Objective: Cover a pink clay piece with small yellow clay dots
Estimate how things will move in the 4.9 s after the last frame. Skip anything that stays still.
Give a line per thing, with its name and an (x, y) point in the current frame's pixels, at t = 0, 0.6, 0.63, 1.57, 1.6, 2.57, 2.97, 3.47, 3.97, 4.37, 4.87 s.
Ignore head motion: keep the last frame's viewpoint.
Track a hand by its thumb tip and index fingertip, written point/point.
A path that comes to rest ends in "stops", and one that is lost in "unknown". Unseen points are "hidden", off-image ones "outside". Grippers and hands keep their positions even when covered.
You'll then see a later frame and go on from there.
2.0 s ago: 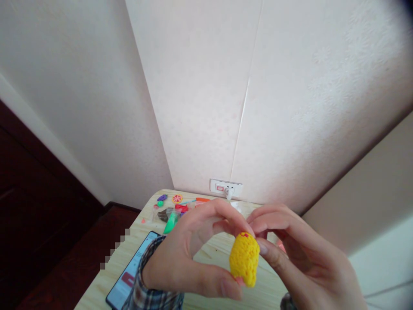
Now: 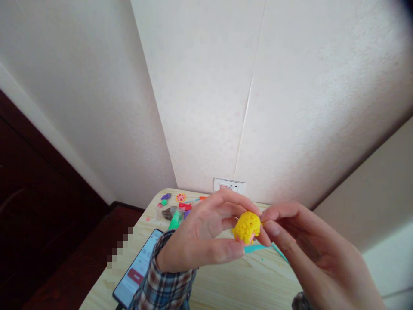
pink clay piece with yellow dots: (247, 228) (240, 227) (240, 226) (232, 220) (232, 220) (239, 239) (243, 247) (240, 245) (239, 249) (243, 259) (242, 256)
small yellow clay bit: hidden (292, 217) (291, 217) (288, 229) (286, 228) (264, 229) (261, 234) (272, 229) (265, 234) (260, 230) (276, 219)
left hand: (251, 260)/(258, 216) (243, 250)/(252, 216) (242, 249)/(252, 216) (234, 246)/(235, 211) (234, 246)/(235, 211) unknown
right hand: (259, 218)/(257, 230) (285, 204)/(281, 230) (284, 203)/(280, 230) (281, 216)/(274, 235) (279, 216)/(272, 232) (258, 217)/(262, 226) (253, 225)/(260, 225) (270, 213)/(268, 217) (262, 218)/(267, 224) (255, 223)/(258, 228) (255, 227)/(253, 230)

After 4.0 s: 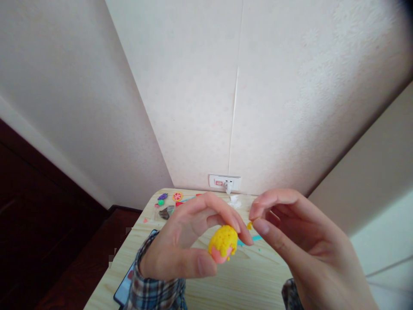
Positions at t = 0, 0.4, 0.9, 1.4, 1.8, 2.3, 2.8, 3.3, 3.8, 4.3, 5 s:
pink clay piece with yellow dots: (223, 245) (225, 254) (224, 251) (219, 255) (219, 255) (219, 255) (217, 252) (218, 251) (231, 250) (236, 250) (241, 250)
small yellow clay bit: (250, 226) (245, 223) (261, 211) (275, 200) (273, 203) hidden hidden hidden hidden (289, 226) hidden
left hand: (225, 276)/(236, 234) (218, 276)/(240, 248) (226, 269)/(241, 245) (213, 280)/(245, 253) (222, 278)/(242, 254) (207, 282)/(244, 256) (214, 276)/(240, 251) (212, 273)/(234, 243) (224, 304)/(242, 234) outside/(242, 233) outside/(243, 232)
right hand: (247, 211)/(251, 216) (241, 217)/(243, 222) (242, 221)/(239, 224) (267, 195)/(260, 200) (267, 196)/(262, 214) (262, 206)/(265, 213) (290, 212)/(281, 220) (286, 195)/(280, 230) (288, 213)/(280, 228) (288, 222)/(281, 233) (246, 252)/(241, 260)

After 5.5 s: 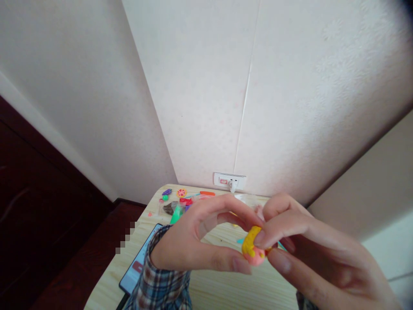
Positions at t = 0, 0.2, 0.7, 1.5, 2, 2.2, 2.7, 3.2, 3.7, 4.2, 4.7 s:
pink clay piece with yellow dots: (255, 246) (256, 245) (258, 250) (253, 241) (254, 254) (257, 256) (255, 255) (254, 254) (253, 253) (252, 251) (251, 249)
small yellow clay bit: hidden hidden hidden hidden hidden hidden (273, 229) (267, 218) (292, 208) (295, 206) (291, 211)
left hand: outside/(255, 230) outside/(257, 228) outside/(257, 226) (253, 295)/(257, 221) (246, 277)/(259, 242) (242, 281)/(258, 242) unknown
right hand: (253, 245)/(248, 256) (266, 259)/(249, 255) (273, 268)/(248, 240) (283, 261)/(255, 236) (282, 221)/(266, 220) (269, 217)/(261, 224) (262, 221)/(265, 233) (256, 205)/(264, 225) (285, 203)/(279, 205) (290, 194)/(284, 212) (280, 202)/(284, 212)

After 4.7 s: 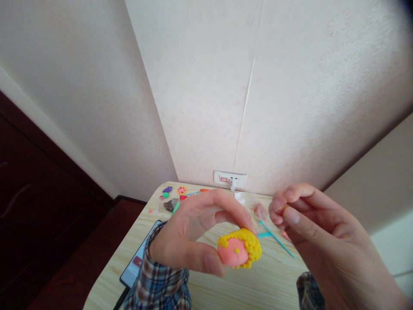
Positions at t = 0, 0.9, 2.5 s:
left hand: (219, 268)/(244, 237) (230, 297)/(245, 233) (231, 279)/(247, 232)
right hand: (273, 201)/(278, 210) (284, 205)/(276, 208) (288, 206)/(282, 221)

